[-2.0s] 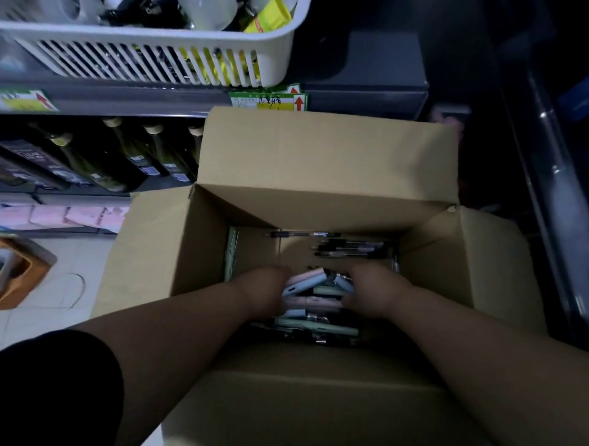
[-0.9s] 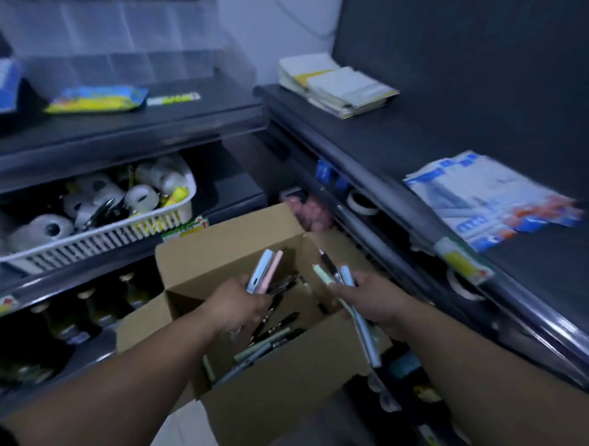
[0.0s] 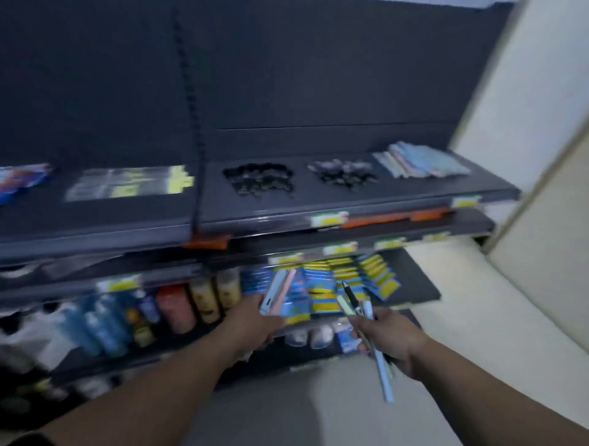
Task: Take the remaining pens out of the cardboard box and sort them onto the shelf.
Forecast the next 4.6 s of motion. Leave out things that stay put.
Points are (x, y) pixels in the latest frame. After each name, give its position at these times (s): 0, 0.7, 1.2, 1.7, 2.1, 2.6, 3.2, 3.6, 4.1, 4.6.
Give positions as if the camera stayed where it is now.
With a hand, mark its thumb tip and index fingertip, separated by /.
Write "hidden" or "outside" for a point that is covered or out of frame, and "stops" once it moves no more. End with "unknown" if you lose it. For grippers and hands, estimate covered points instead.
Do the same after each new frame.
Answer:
bunch of blue and pink pens: (277, 294) (422, 179) (411, 146) (405, 138) (417, 131) (409, 136) (415, 134) (399, 138) (332, 149) (237, 165)
bunch of blue and green pens: (370, 340) (458, 225) (447, 167) (461, 158) (459, 156) (438, 164) hidden hidden hidden hidden
black pen with silver tip: (353, 303) (450, 197) (436, 149) (448, 147) (440, 146) (430, 157) (441, 138) (440, 141) (372, 148) (295, 177)
left hand: (283, 319)/(274, 310) (439, 189)/(429, 185) (428, 145)/(423, 148) (424, 140)/(414, 140) (439, 128)/(429, 131) (432, 132)/(421, 136) (439, 128)/(429, 133) (420, 127)/(417, 134) (350, 138)/(351, 144) (255, 161)/(251, 166)
right hand: (349, 317)/(352, 324) (446, 201)/(442, 208) (431, 154)/(429, 159) (446, 141)/(442, 145) (443, 140)/(434, 149) (435, 153)/(436, 149) (441, 143)/(442, 148) (435, 138)/(427, 134) (382, 157)/(364, 136) (288, 176)/(287, 166)

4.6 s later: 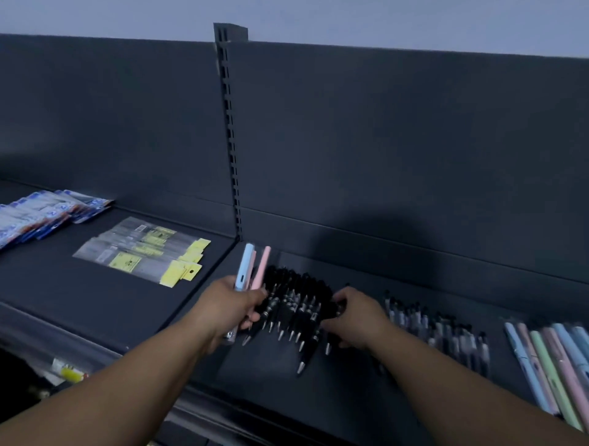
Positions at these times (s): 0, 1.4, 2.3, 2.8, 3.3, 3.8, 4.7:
bunch of blue and pink pens: (249, 278) (329, 287) outside (585, 381) (585, 381) hidden hidden
left hand: (265, 290)/(258, 293) (343, 299)/(340, 299) outside outside outside/(566, 341) outside unknown
right hand: (316, 323)/(328, 299) (356, 274)/(350, 280) outside outside outside outside/(347, 410) outside

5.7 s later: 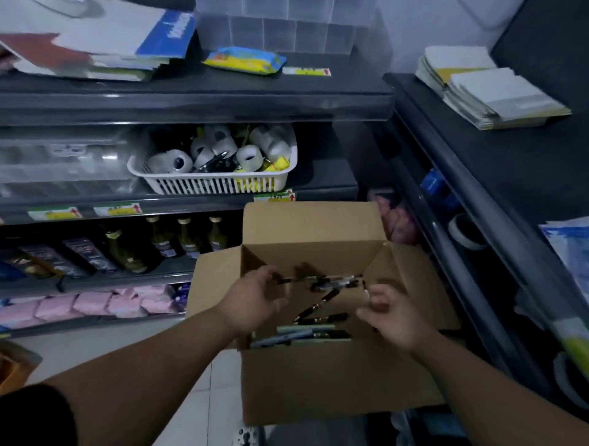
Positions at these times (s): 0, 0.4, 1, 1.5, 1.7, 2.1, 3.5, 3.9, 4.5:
pastel green pen: (306, 328) (306, 328) (316, 314) (309, 318) (304, 313) hidden (297, 298) (311, 281) (374, 258)
black pen with silver band: (322, 319) (322, 319) (320, 306) (312, 310) (312, 303) (316, 305) (301, 288) (311, 275) (377, 249)
pastel blue pen: (281, 338) (281, 338) hidden hidden hidden hidden hidden hidden (291, 320)
bunch of black pens: (336, 283) (336, 283) (330, 298) (331, 304) (332, 300) (332, 302) (321, 305) (346, 285) (452, 346)
left hand: (286, 298)/(276, 261) (302, 324)/(295, 292) (303, 337)/(307, 307) (296, 325)/(291, 312) (296, 322)/(292, 300) (309, 315)/(306, 298) (290, 310)/(280, 294) (306, 289)/(296, 283) (367, 268)/(361, 259)
right hand: (355, 309)/(366, 287) (334, 318)/(339, 290) (340, 302)/(330, 280) (346, 301)/(337, 297) (345, 295)/(337, 294) (347, 305)/(339, 299) (325, 317)/(325, 310) (341, 298)/(346, 303) (439, 361)/(444, 371)

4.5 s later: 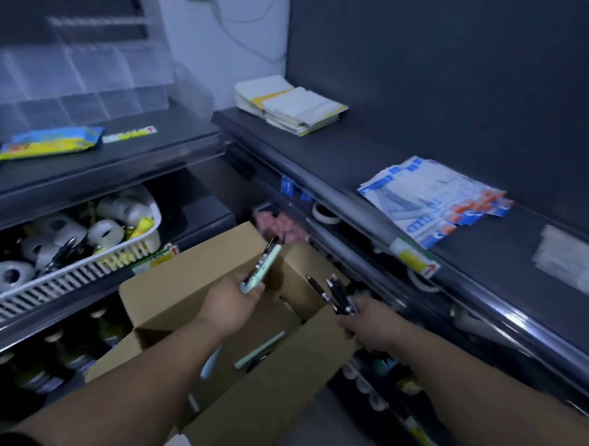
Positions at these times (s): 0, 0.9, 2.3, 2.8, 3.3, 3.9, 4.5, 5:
black pen with silver band: (261, 259) outside hidden hidden hidden hidden hidden hidden
pastel blue pen: (211, 362) outside hidden hidden hidden hidden hidden hidden
left hand: (260, 279)/(255, 274) outside unknown

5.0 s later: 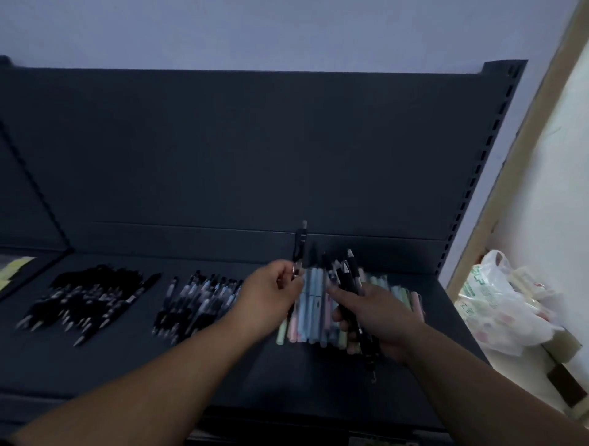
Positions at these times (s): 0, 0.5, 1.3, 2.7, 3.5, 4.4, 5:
black pen with silver band: (299, 256) (190, 286) (68, 300) hidden hidden hidden hidden
bunch of black pens: (357, 308) (239, 299) (150, 309) (103, 286) (201, 267) (237, 268) (239, 277)
left hand: (301, 275)/(302, 275) (189, 289)/(201, 280) (61, 280)/(65, 287) (80, 256)/(86, 267) (131, 268)/(131, 264) (153, 277)/(152, 274) (116, 285)/(118, 264)
right hand: (326, 286)/(330, 300) (202, 270)/(190, 296) (118, 297)/(126, 299) (71, 279)/(76, 278) (182, 244)/(179, 249) (218, 254)/(218, 264) (222, 282)/(225, 288)

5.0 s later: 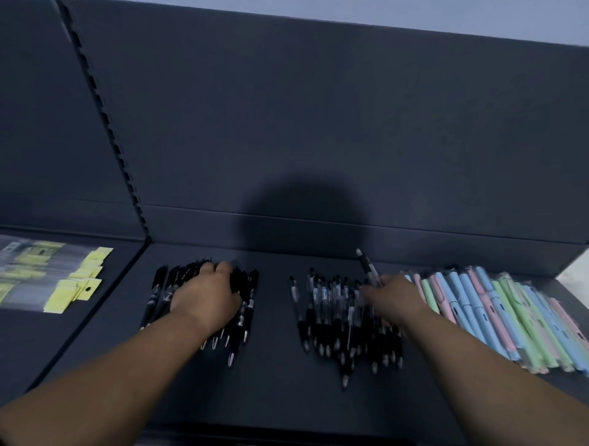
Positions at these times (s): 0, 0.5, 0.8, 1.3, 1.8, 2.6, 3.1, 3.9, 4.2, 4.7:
bunch of black pens: (373, 280) (377, 290) (409, 296) (369, 322) (360, 321) (359, 319) (359, 319) (347, 315) (356, 323) (346, 320)
left hand: (236, 288)/(228, 263) (360, 273)/(355, 266) (351, 248)/(356, 250) (355, 337)/(358, 329) (368, 348)/(357, 331) (374, 389)/(371, 310) (367, 330)/(343, 277) (354, 366)/(341, 283) (361, 384)/(351, 292) (351, 364)/(324, 303)
right hand: (362, 287)/(366, 295) (371, 287)/(365, 293) (402, 279)/(389, 290) (379, 309)/(385, 287) (369, 320)/(372, 291) (372, 328)/(379, 294) (366, 326)/(377, 292) (352, 357)/(362, 284) (375, 393)/(357, 295) (358, 354)/(350, 301)

